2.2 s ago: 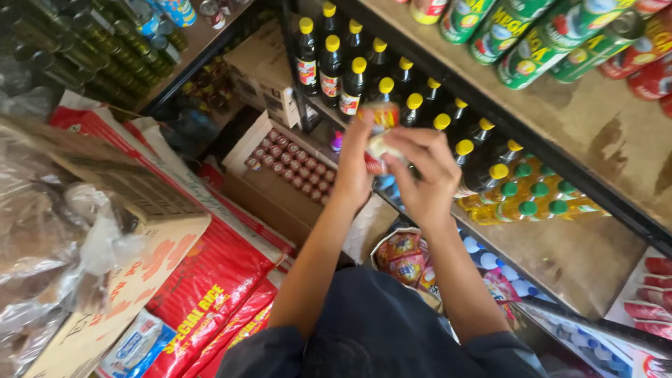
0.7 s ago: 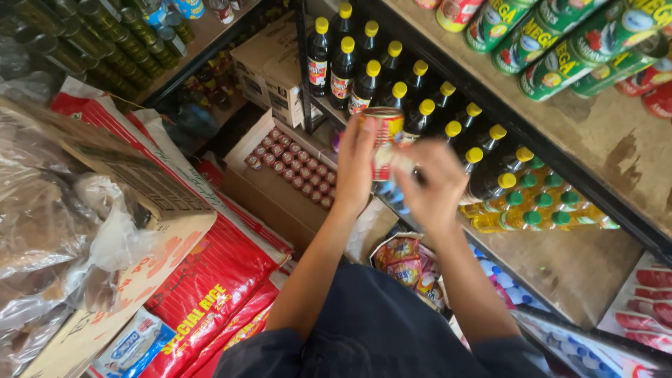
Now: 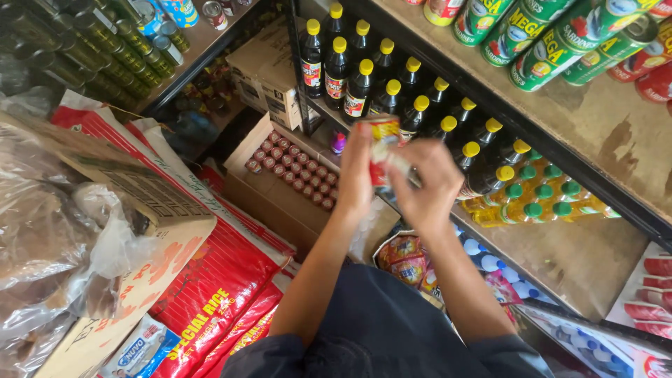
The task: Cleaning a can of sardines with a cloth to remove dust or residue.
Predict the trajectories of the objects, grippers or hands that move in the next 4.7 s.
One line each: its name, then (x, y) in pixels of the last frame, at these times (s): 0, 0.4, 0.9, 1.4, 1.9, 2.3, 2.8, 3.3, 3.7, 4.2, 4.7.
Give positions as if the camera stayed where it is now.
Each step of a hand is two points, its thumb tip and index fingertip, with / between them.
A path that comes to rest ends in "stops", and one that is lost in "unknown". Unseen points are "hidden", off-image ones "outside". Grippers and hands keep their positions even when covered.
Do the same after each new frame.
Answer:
red sardine can: (381, 150) (382, 146) (377, 144) (375, 144) (376, 126) (382, 107) (387, 129) (389, 138) (390, 135) (394, 147) (388, 148)
small white cloth: (394, 160) (394, 142) (385, 170) (383, 184) (382, 152) (388, 145) (391, 151) (403, 121) (398, 135) (409, 124) (403, 136)
left hand: (367, 127)/(387, 116) (368, 123)/(389, 115) (363, 123)/(382, 118) (363, 130)/(373, 123) (361, 105)/(371, 96) (367, 90)/(383, 84) (367, 109)/(387, 104) (382, 109)/(390, 102) (374, 111)/(383, 111) (386, 116)/(393, 108) (382, 124)/(393, 117)
right hand: (386, 158)/(392, 150) (390, 142)/(399, 135) (380, 170)/(384, 158) (375, 183)/(377, 170) (375, 151)/(378, 142) (380, 143)/(384, 130) (388, 153)/(390, 143) (400, 122)/(406, 110) (392, 136)/(397, 124) (401, 125)/(412, 112) (396, 145)/(405, 131)

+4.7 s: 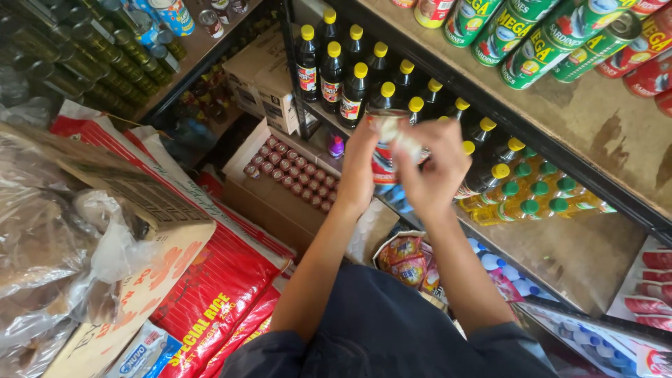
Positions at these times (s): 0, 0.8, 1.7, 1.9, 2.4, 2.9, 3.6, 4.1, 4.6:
red sardine can: (385, 148) (393, 149) (392, 149) (384, 140) (388, 146) (397, 153) (375, 132) (381, 141) (385, 149)
small white cloth: (399, 135) (405, 126) (402, 136) (388, 168) (397, 144) (413, 116) (383, 169) (394, 155) (399, 139)
left hand: (378, 124)/(389, 117) (383, 120)/(398, 117) (382, 121)/(397, 114) (369, 115)/(382, 106) (373, 119)/(391, 116) (384, 128)/(397, 123) (365, 117)/(375, 103) (363, 121)/(377, 107) (372, 121)/(389, 116)
right hand: (393, 144)/(401, 131) (394, 130)/(404, 116) (393, 143)/(404, 130) (378, 170)/(387, 158) (390, 145)/(402, 139) (408, 121)/(418, 112) (374, 166)/(381, 158) (386, 155)/(396, 148) (391, 141)/(403, 131)

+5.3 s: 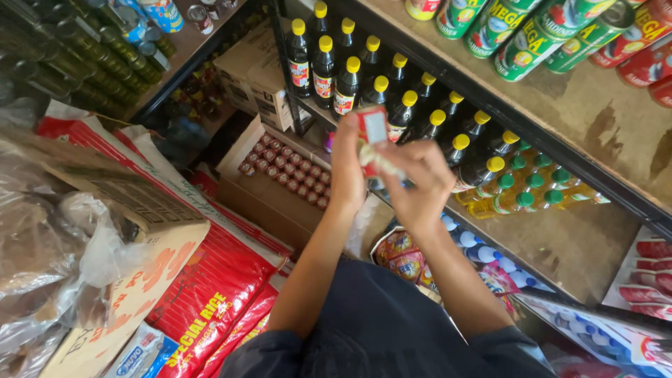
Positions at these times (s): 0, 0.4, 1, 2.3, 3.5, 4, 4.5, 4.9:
red sardine can: (373, 139) (381, 146) (365, 128) (384, 148) (388, 145) (391, 150) (388, 151) (391, 157)
small white cloth: (379, 161) (393, 141) (377, 163) (398, 149) (406, 128) stops
left hand: (354, 113)/(374, 114) (370, 118)/(387, 116) (360, 112)/(370, 104) (372, 121)/(390, 114) (372, 117)/(389, 113) (386, 123)/(394, 112) (383, 126)/(393, 116) (383, 131)/(397, 121)
right hand: (376, 159)/(381, 152) (388, 140)/(394, 134) (369, 164)/(376, 154) (391, 148)/(400, 140) (391, 129)/(405, 120) (392, 133)/(406, 120) (394, 136)/(407, 125) (397, 135)/(409, 127)

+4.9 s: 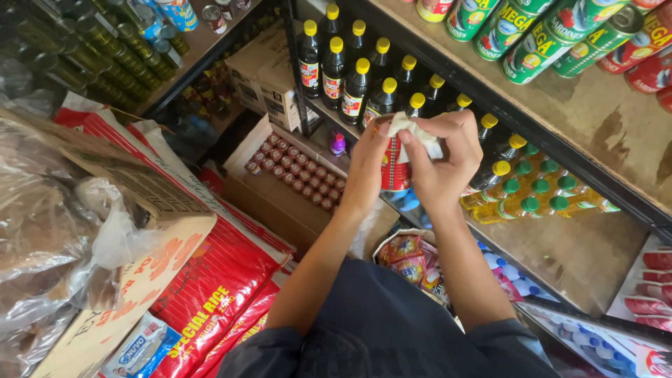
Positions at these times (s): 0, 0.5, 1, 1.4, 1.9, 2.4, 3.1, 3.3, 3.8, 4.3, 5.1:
red sardine can: (395, 155) (393, 151) (387, 147) (389, 157) (390, 159) (386, 161) (378, 140) (392, 161) (391, 162) (394, 163) (384, 141)
small white cloth: (413, 131) (413, 126) (404, 144) (406, 130) (403, 135) (402, 144) (390, 174) (409, 130) (411, 127) (410, 133) (402, 148)
left hand: (387, 130)/(402, 120) (385, 122)/(401, 118) (377, 120)/(393, 114) (375, 125)/(392, 126) (380, 129)/(394, 124) (374, 132)/(390, 133) (357, 119)/(380, 119) (382, 126)/(398, 131) (376, 132)/(394, 131) (383, 131)/(403, 125) (366, 116)/(379, 106)
right hand: (401, 133)/(413, 125) (400, 127)/(413, 120) (388, 143)/(402, 134) (392, 131)/(406, 123) (386, 134)/(398, 124) (385, 139)/(400, 134) (375, 168)/(383, 162) (394, 129)/(407, 119) (398, 129)/(410, 120) (396, 133)/(411, 125) (388, 146)/(399, 138)

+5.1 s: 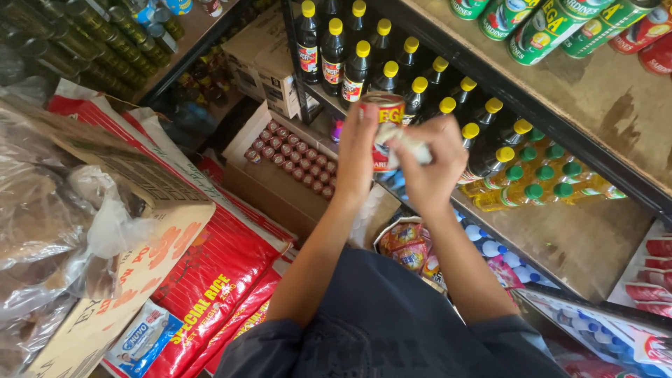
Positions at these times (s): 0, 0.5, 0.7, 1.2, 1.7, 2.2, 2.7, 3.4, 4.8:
red sardine can: (384, 132) (374, 123) (391, 145) (389, 143) (388, 146) (384, 139) (384, 141) (379, 138) (377, 139)
small white cloth: (403, 140) (390, 157) (412, 124) (415, 124) (407, 129) (401, 141) (400, 141) (408, 141) (398, 146)
left hand: (367, 107)/(380, 95) (353, 100)/(369, 92) (380, 118)/(394, 113) (384, 113)/(399, 108) (382, 121)/(397, 108) (370, 108)/(390, 99) (366, 107)/(386, 104) (374, 111)/(379, 100) (358, 111)/(373, 102)
right hand: (388, 137)/(401, 129) (375, 155)/(389, 145) (398, 121)/(412, 112) (400, 124)/(415, 115) (393, 128)/(407, 123) (384, 136)/(399, 130) (385, 141)/(399, 133) (387, 136)/(402, 127) (381, 143)/(396, 136)

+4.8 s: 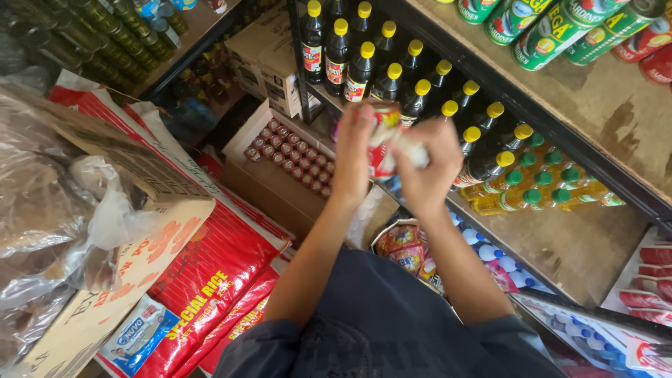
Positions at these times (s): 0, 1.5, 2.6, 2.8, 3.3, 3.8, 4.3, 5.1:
red sardine can: (382, 140) (391, 147) (378, 149) (372, 145) (380, 143) (394, 153) (390, 154) (381, 146)
small white cloth: (404, 147) (414, 122) (394, 155) (387, 157) (403, 142) (415, 121) (409, 123) (398, 154)
left hand: (365, 111)/(379, 103) (376, 116)/(391, 108) (365, 121)/(381, 120) (356, 118)/(374, 112) (367, 113)/(387, 106) (376, 116)/(397, 113) (371, 119)/(393, 121) (372, 114)/(386, 110)
right hand: (387, 143)/(401, 136) (403, 118)/(417, 111) (377, 154)/(391, 142) (374, 152)/(383, 144) (386, 135)/(399, 128) (404, 122)/(415, 112) (393, 123)/(405, 114) (383, 149)/(391, 138)

